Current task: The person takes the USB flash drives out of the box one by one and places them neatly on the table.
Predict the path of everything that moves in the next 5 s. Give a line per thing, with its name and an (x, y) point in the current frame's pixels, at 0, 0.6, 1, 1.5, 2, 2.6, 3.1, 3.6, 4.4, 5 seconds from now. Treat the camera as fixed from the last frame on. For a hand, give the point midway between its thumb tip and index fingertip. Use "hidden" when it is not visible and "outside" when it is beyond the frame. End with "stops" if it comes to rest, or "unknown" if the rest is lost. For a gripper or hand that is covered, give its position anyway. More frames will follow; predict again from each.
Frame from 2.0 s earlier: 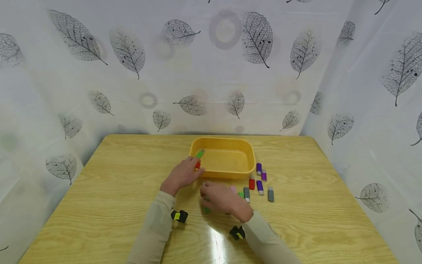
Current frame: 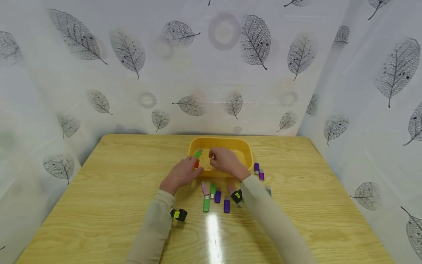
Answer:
right hand: (210, 160) (203, 155) (202, 158) (203, 158) (199, 158) (200, 158) (199, 158) (202, 158) (200, 159) (206, 164)

